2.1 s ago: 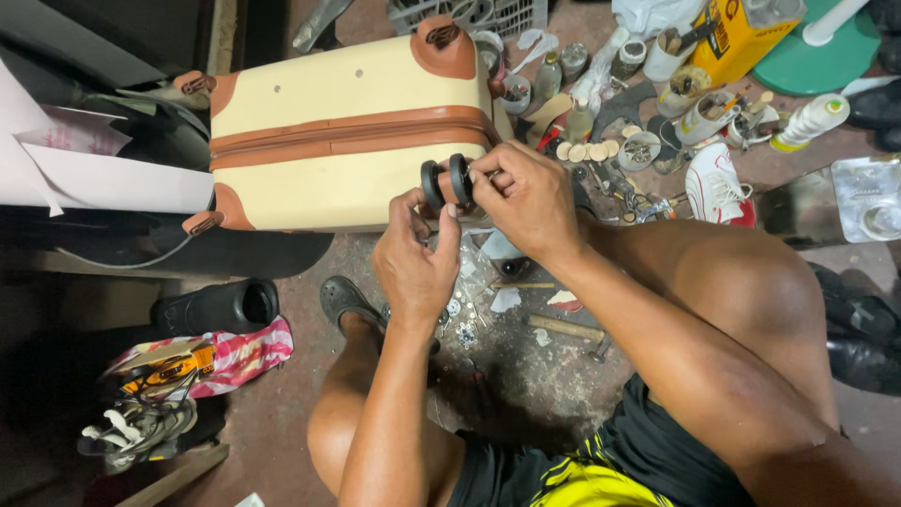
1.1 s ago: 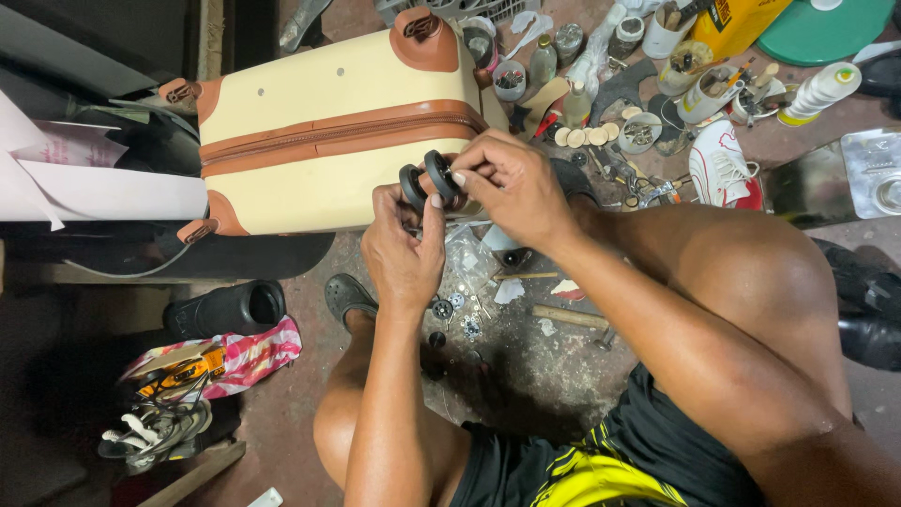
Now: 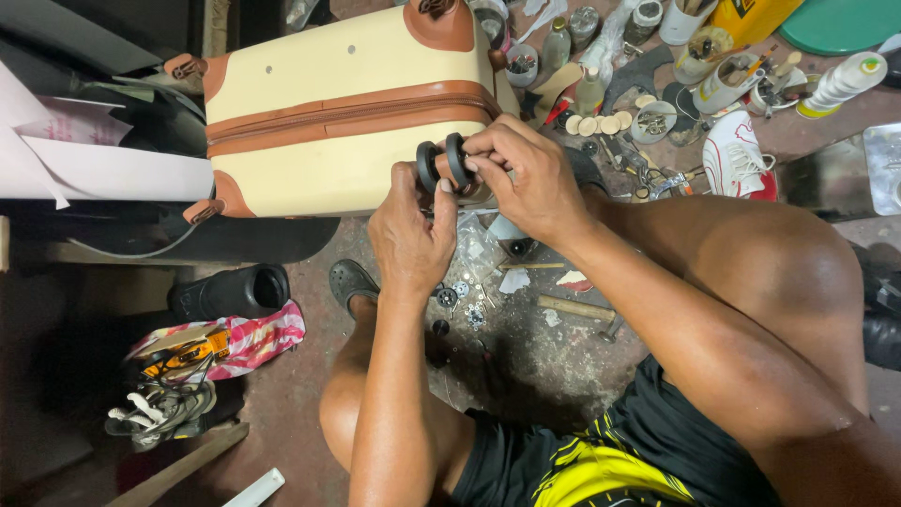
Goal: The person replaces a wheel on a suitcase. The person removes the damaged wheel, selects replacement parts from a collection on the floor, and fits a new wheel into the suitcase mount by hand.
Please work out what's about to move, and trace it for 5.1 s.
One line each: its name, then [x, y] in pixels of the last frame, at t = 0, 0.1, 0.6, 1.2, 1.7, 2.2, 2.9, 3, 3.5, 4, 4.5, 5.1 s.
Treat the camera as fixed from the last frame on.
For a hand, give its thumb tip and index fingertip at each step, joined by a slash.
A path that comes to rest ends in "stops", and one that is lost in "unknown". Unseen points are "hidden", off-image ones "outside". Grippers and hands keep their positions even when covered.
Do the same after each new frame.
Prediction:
black double caster wheel: [442, 163] [442, 164] [440, 164] [443, 166] [444, 166] [449, 170] [451, 171] [451, 171] [453, 171] stops
right hand: [472, 159]/[473, 149] [473, 160]/[473, 148] [467, 160]/[476, 154] [469, 166]/[478, 161] [476, 168]/[481, 158] [476, 173]/[484, 165] [474, 175]/[486, 167] [475, 175]/[486, 168] [483, 180]/[491, 167] [479, 185]/[495, 172] [481, 183]/[487, 172] [483, 178]/[486, 169]

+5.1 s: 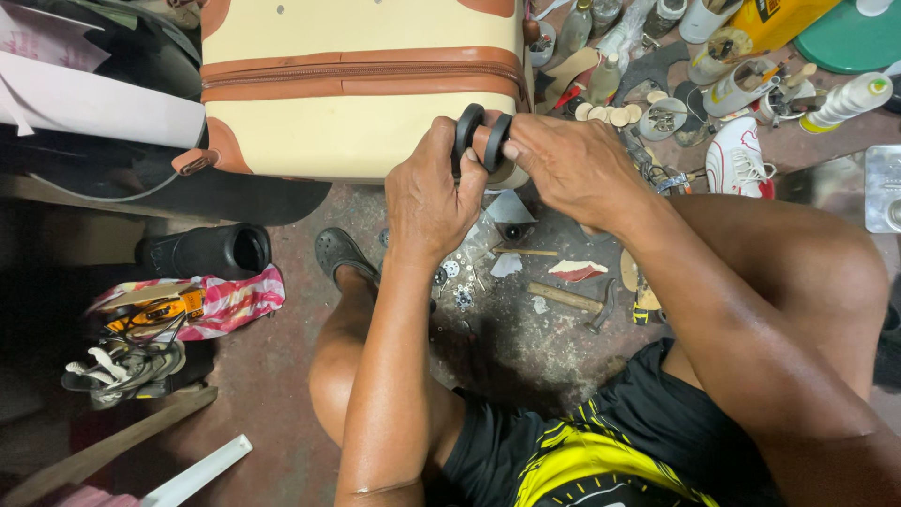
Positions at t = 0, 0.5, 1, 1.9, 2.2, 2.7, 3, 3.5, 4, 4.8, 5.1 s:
black double caster wheel: [481, 138] [477, 138] [475, 137] [476, 138] [476, 138] [479, 136] [480, 139] [482, 143] [479, 141] [466, 140] [462, 140]
left hand: [472, 153]/[457, 146] [471, 150]/[455, 148] [471, 150]/[453, 151] [473, 153]/[451, 140] [497, 162]/[457, 116] [486, 159]/[472, 107] [481, 169]/[469, 109] [498, 167]/[473, 111] [502, 155]/[467, 112] [491, 148]/[459, 111] [491, 148]/[461, 109]
right hand: [511, 144]/[513, 135] [500, 157]/[496, 141] [503, 151]/[506, 148] [505, 152]/[490, 138] [520, 155]/[516, 148] [507, 162]/[509, 156] [503, 162]/[529, 147] [508, 160]/[518, 140] [514, 154]/[513, 133] [548, 157]/[526, 111] [549, 154]/[533, 117]

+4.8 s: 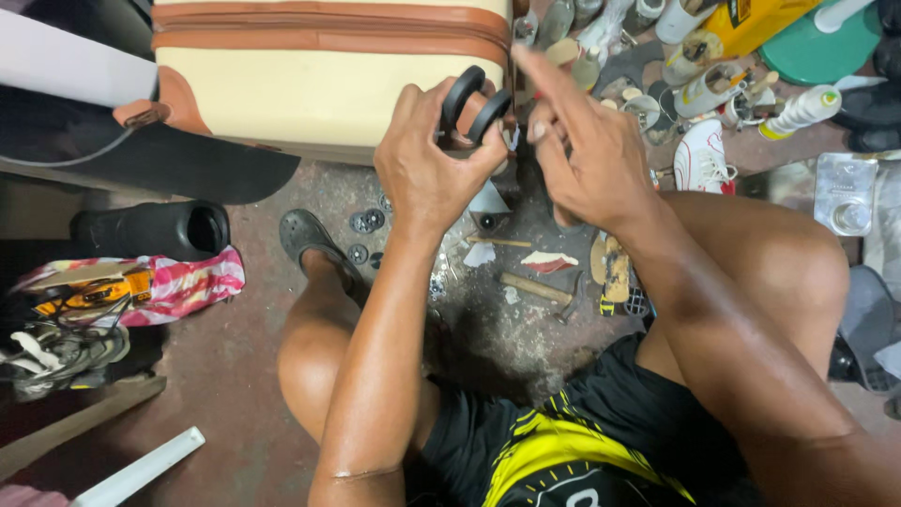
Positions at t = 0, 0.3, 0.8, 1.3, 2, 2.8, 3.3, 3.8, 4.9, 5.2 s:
black double caster wheel: [476, 107] [472, 106] [471, 109] [471, 109] [471, 109] [477, 96] [475, 85] [477, 87] [477, 91] [481, 98]
small silver hex key: hidden hidden hidden [418, 232] [474, 204] [530, 120] [513, 101] [513, 95] [516, 124] [514, 96]
left hand: [491, 124]/[462, 81] [492, 124]/[464, 80] [378, 143]/[393, 112] [397, 211]/[393, 189] [431, 182]/[448, 176] [462, 110]/[452, 86] [458, 97]/[444, 100] [460, 98]/[447, 105] [460, 106]/[449, 102] [368, 118]/[386, 93]
right hand: [547, 138]/[528, 89] [547, 137]/[532, 97] [549, 171]/[550, 151] [430, 244]/[430, 244] [494, 207]/[480, 210] [542, 125]/[541, 119] [517, 107]/[523, 103] [517, 102]/[525, 94] [513, 100]/[516, 105] [516, 98]/[519, 99]

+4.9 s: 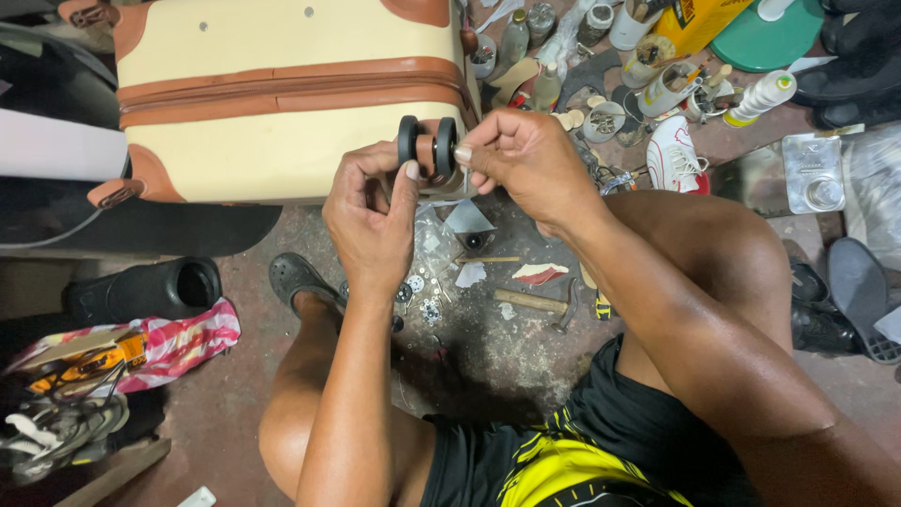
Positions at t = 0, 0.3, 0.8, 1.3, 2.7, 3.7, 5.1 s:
small silver hex key: [466, 175] [461, 148] [451, 154] [459, 160] hidden hidden [450, 154]
small silver hex key: hidden hidden hidden [276, 417] [347, 188] [366, 176] [370, 170]
left hand: [409, 166]/[398, 164] [322, 184]/[337, 158] [280, 256]/[271, 228] [263, 421]/[264, 394] [332, 194]/[320, 169] [364, 185]/[347, 163] [368, 175]/[352, 164]
right hand: [461, 153]/[464, 157] [463, 150]/[467, 150] [453, 153]/[454, 150] [450, 143]/[449, 139] [435, 125]/[438, 122] [426, 131]/[430, 129] [437, 129]/[439, 132]

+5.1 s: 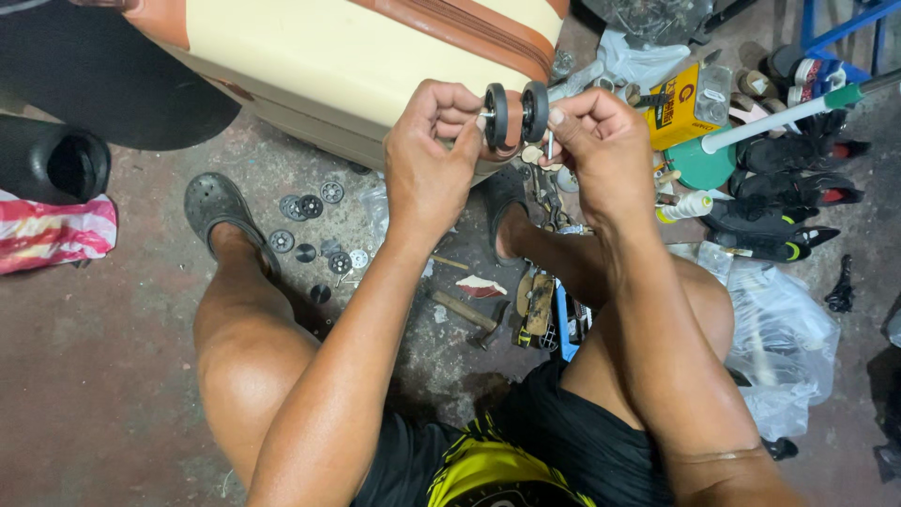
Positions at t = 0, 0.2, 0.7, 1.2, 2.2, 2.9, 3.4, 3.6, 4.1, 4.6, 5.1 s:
black double caster wheel: [515, 114] [513, 118] [517, 130] [516, 132] [513, 125] [514, 125] [514, 131] stops
small silver hex key: [550, 138] [543, 152] [553, 142] [557, 117] [542, 133] [545, 133] [547, 132] [545, 119] [551, 127] [536, 157] [547, 142]
left hand: [475, 121]/[471, 102] [475, 121]/[472, 102] [482, 130]/[476, 110] [487, 128]/[480, 112] [477, 126]/[476, 112] [477, 127]/[474, 110] [479, 131]/[477, 116] [479, 130]/[477, 116] [477, 132]/[476, 118] [472, 133]/[471, 119] [474, 138]/[472, 124]
right hand: [551, 111]/[551, 114] [546, 120]/[540, 122] [561, 156]/[555, 130] [559, 135]/[558, 116] [545, 144]/[544, 139] [536, 176]/[549, 115] [555, 129]/[546, 131] [545, 122]/[544, 110] [550, 145]/[545, 138] [541, 154]/[539, 132] [544, 140]/[540, 125]

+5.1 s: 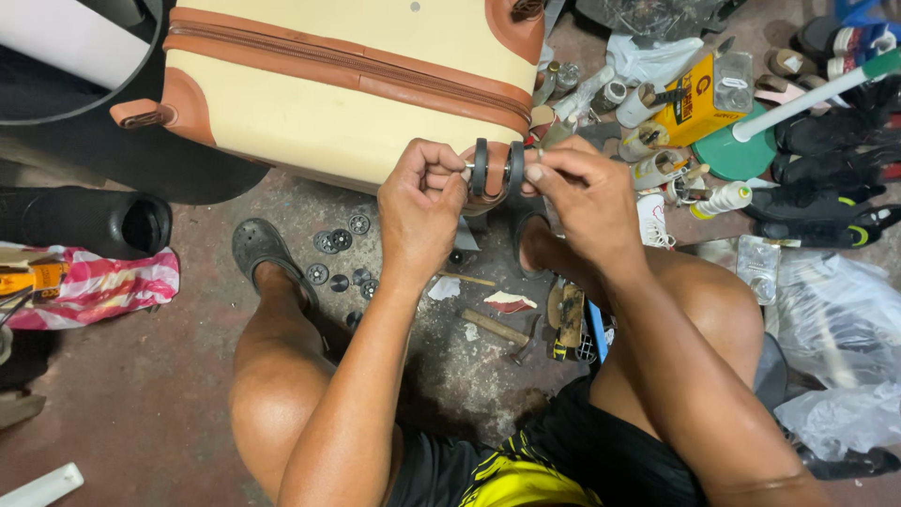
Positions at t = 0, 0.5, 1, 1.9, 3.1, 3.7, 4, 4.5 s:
small silver hex key: [532, 172] [528, 170] [530, 180] [533, 154] [522, 171] [533, 154] [539, 156] [539, 178]
left hand: [460, 177]/[456, 165] [460, 175]/[458, 165] [458, 175]/[457, 165] [461, 181]/[460, 175] [459, 180]/[452, 172] [469, 167]/[469, 150] [472, 165]/[460, 183] [471, 169]/[465, 186]
right hand: [528, 171]/[523, 157] [529, 169]/[522, 153] [527, 161]/[529, 160] [532, 154]/[527, 147] [521, 197]/[526, 151] [529, 135]/[531, 163] [535, 144]/[532, 139] [533, 158]/[533, 190]

